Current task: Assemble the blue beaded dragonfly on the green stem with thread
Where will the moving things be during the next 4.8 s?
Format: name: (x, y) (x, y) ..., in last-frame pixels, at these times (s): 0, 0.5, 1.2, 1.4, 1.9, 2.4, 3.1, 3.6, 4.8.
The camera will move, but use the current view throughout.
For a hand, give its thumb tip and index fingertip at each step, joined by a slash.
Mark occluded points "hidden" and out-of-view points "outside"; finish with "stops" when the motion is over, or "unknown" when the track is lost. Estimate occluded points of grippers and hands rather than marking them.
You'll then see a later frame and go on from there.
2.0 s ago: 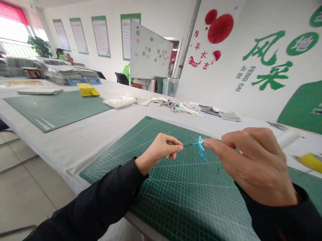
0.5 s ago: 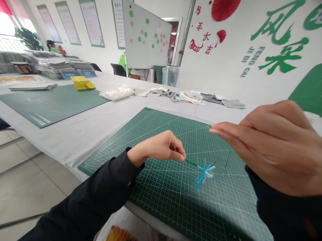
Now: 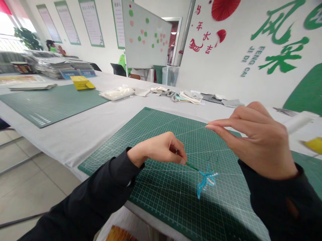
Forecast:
blue beaded dragonfly on green stem: (204, 177) (211, 165) (174, 98) (173, 99) (176, 103) (182, 113) (198, 156) (204, 180) (205, 137)
thin green thread: (217, 158) (208, 147) (205, 147) (206, 149) (218, 157) (232, 164) (236, 167) (233, 164) hidden
left hand: (186, 164)/(189, 168) (187, 157)/(189, 158) (168, 114)/(169, 116) (168, 114)/(169, 115) (170, 116)/(170, 117) (173, 123)/(173, 121) (182, 152)/(183, 153) (184, 169)/(186, 171) (183, 140)/(183, 141)
right hand: (212, 127)/(208, 128) (202, 129)/(204, 132) (201, 127)/(202, 131) (202, 128)/(203, 132) (209, 132)/(206, 133) (225, 137)/(215, 130) (226, 137)/(215, 134) (222, 132)/(214, 133) (206, 129)/(207, 132)

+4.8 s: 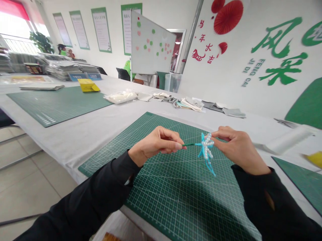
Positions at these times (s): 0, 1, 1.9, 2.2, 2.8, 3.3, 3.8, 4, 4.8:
blue beaded dragonfly on green stem: (204, 145) (173, 108) (187, 132) (187, 149) (199, 187) (205, 175) (183, 115) (179, 112) (175, 110)
thin green thread: hidden (207, 159) (217, 174) (216, 172) (214, 167) (208, 156) (201, 165) (200, 165) hidden
left hand: (182, 147)/(182, 148) (168, 121)/(168, 122) (174, 136)/(177, 137) (174, 147)/(177, 152) (181, 174)/(185, 177) (183, 165)/(187, 166) (174, 126)/(174, 127) (171, 124)/(171, 124) (170, 122)/(169, 123)
right hand: (206, 137)/(207, 141) (204, 137)/(206, 142) (205, 149)/(203, 152) (205, 145)/(207, 152) (210, 141)/(208, 142) (203, 135)/(203, 137) (202, 136)/(203, 140) (199, 137)/(200, 141) (202, 149)/(199, 164)

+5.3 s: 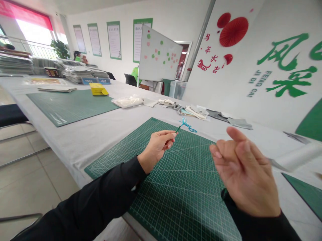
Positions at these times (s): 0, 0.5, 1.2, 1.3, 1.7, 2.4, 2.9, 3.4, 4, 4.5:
blue beaded dragonfly on green stem: (184, 124) (184, 119) (181, 121) (183, 124) (197, 146) (203, 176) (204, 190) (206, 198) (207, 207) (213, 189)
thin green thread: hidden (215, 146) (224, 176) (226, 187) (224, 197) (244, 187) (232, 177) (226, 176) hidden hidden
left hand: (177, 135)/(177, 134) (177, 132)/(177, 130) (176, 133)/(176, 133) (177, 135)/(177, 136) (184, 149)/(185, 150) (186, 170)/(188, 172) (186, 178)/(190, 182) (187, 183)/(190, 187) (188, 190)/(189, 192) (191, 178)/(191, 179)
right hand: (240, 143)/(228, 130) (222, 144)/(217, 146) (218, 156)/(234, 171) (216, 160)/(236, 178) (227, 159)/(258, 182) (233, 147)/(247, 166) (224, 145)/(229, 166) (226, 138)/(233, 157) (216, 139)/(213, 153) (210, 144)/(210, 156)

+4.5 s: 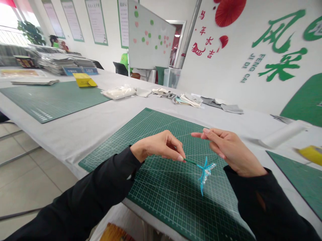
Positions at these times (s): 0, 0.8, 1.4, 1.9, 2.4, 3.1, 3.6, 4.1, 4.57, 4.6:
blue beaded dragonfly on green stem: (204, 170) (198, 123) (196, 130) (199, 163) (201, 172) (201, 179) (204, 184) (208, 154) (198, 128) (198, 127)
left hand: (184, 162)/(185, 163) (184, 133)/(183, 133) (183, 138)/(183, 136) (184, 157)/(187, 158) (183, 165)/(186, 166) (182, 168)/(187, 169) (183, 171)/(186, 173) (186, 152)/(188, 152) (183, 134)/(186, 133) (184, 134)/(186, 133)
right hand: (203, 129)/(203, 141) (210, 146)/(206, 152) (183, 148)/(191, 157) (186, 137)/(194, 142) (189, 141)/(196, 150) (188, 138)/(185, 146) (185, 135)/(184, 142) (190, 137)/(189, 143) stops

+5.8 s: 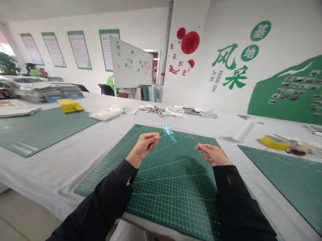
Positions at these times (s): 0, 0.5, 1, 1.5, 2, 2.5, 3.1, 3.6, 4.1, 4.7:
blue beaded dragonfly on green stem: (167, 131) (143, 117) (173, 132) (173, 131) (177, 134) (180, 136) (180, 137) (179, 136) stops
left hand: (160, 138)/(160, 139) (145, 127)/(144, 129) (168, 140)/(167, 143) (169, 140)/(169, 142) (172, 143)/(172, 147) (175, 145)/(175, 147) (171, 146)/(175, 151) (172, 147)/(173, 152) (171, 145)/(173, 152) (173, 146)/(174, 151)
right hand: (198, 145)/(198, 149) (211, 147)/(212, 149) (169, 147)/(169, 137) (175, 142)/(171, 143) (174, 144)/(173, 142) (175, 144)/(175, 142) (175, 146)/(174, 144) stops

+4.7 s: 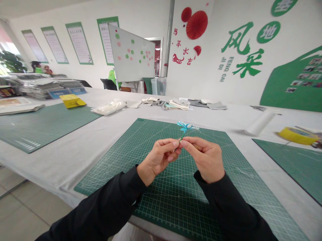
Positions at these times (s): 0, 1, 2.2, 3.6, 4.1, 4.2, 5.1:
blue beaded dragonfly on green stem: (184, 130) (192, 128) (195, 132) (208, 133) (204, 131) stops
left hand: (180, 142)/(181, 148) (184, 144)/(185, 152) (181, 150)/(187, 157) (187, 149)/(188, 152) (187, 150)/(188, 150) stops
right hand: (181, 142)/(179, 142) (187, 143)/(185, 139) (187, 145)/(185, 143) (189, 147)/(193, 145) (188, 145)/(191, 144) (187, 144)/(191, 144) (188, 143)/(189, 140)

